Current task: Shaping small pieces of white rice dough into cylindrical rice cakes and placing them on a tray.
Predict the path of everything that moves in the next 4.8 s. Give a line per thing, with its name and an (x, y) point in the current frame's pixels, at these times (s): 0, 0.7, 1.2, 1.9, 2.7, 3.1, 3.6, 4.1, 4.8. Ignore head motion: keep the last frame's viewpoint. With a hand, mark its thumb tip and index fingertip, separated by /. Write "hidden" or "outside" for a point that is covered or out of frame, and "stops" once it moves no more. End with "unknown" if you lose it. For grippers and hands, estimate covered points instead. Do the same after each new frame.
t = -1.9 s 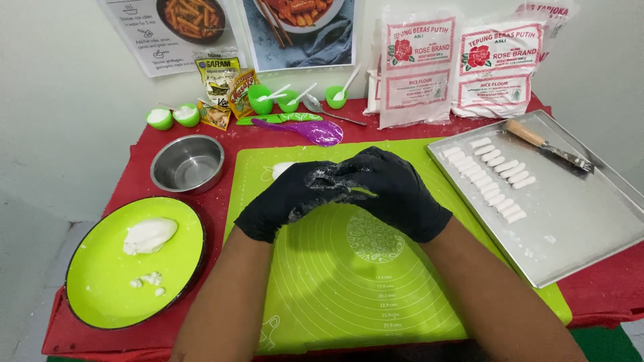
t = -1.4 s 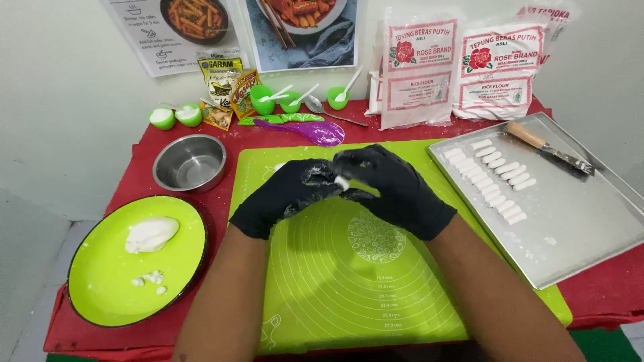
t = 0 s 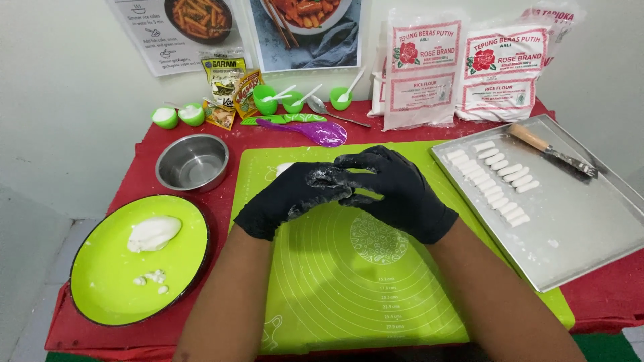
right hand: (341, 195)/(336, 178) (337, 193)/(333, 167) (339, 192)/(342, 178) (339, 195)/(334, 178) (341, 185)/(346, 169) (337, 195)/(332, 182) (337, 190)/(342, 178) (337, 199)/(332, 182) (336, 193)/(343, 171)

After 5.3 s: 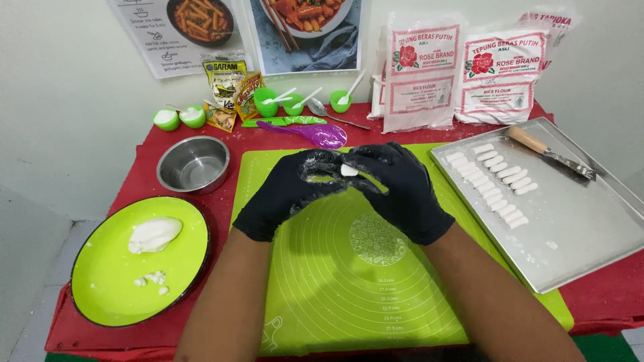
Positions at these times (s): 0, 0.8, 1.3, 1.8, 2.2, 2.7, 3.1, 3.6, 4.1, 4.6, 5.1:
small white dough piece (rice cake): (349, 171) (347, 169) (348, 172) (344, 211) (353, 223) (354, 222) (366, 233) (371, 240) (375, 247) (380, 254) (379, 254)
left hand: (346, 188)/(342, 160) (343, 174)/(339, 160) (346, 179)/(339, 165) (325, 148)/(318, 137) (280, 126)/(284, 126) (264, 131)/(272, 131) (260, 138)/(276, 136) (263, 140)/(277, 138) (272, 130)/(277, 132) (267, 141)/(281, 139) (267, 141)/(281, 139)
right hand: (348, 175)/(348, 161) (348, 174)/(349, 161) (349, 174)/(350, 164) (348, 208)/(344, 206) (360, 221)/(347, 214) (359, 213)/(337, 190) (378, 283)/(365, 241) (363, 295)/(351, 239) (322, 265)/(314, 206) (398, 325)/(383, 270) (330, 255)/(323, 200)

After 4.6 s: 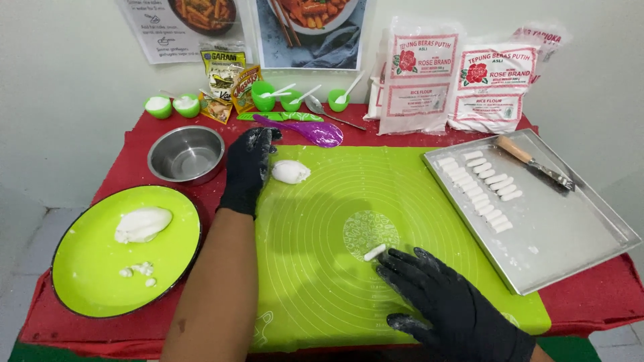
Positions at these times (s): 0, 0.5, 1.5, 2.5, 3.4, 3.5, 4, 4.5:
small white dough piece (rice cake): (374, 252) (374, 252) (374, 251) (519, 175) (518, 201) (517, 202) (512, 203) (508, 200)
right hand: (390, 322)/(378, 268) (325, 252)/(320, 196) (410, 285)/(402, 269) (519, 183)/(524, 160) (528, 203)/(529, 185) (524, 203)/(526, 188) (527, 204)/(524, 195) (513, 211)/(513, 196)

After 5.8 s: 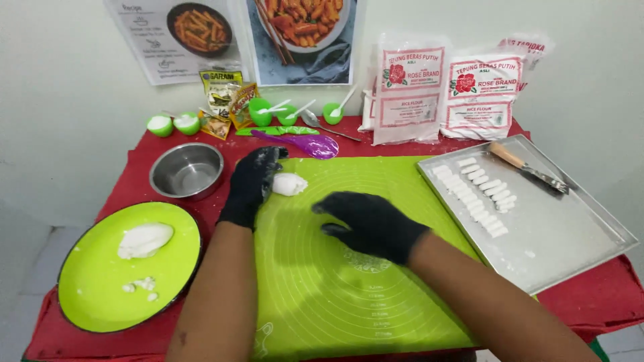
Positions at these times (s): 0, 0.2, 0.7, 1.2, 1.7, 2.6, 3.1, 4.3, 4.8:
small white dough piece: hidden hidden hidden hidden hidden (302, 179) (304, 172) hidden (307, 191)
left hand: (284, 151)/(282, 151) (287, 158)/(284, 153) (298, 165)/(292, 160) stops
right hand: (320, 226)/(319, 206) (296, 200)/(296, 167) (295, 190)/(298, 176) (296, 183)/(299, 180) (299, 189)/(300, 177) (306, 178)/(303, 172) (302, 176)/(301, 165) (311, 180)/(301, 173) (309, 195)/(309, 191)

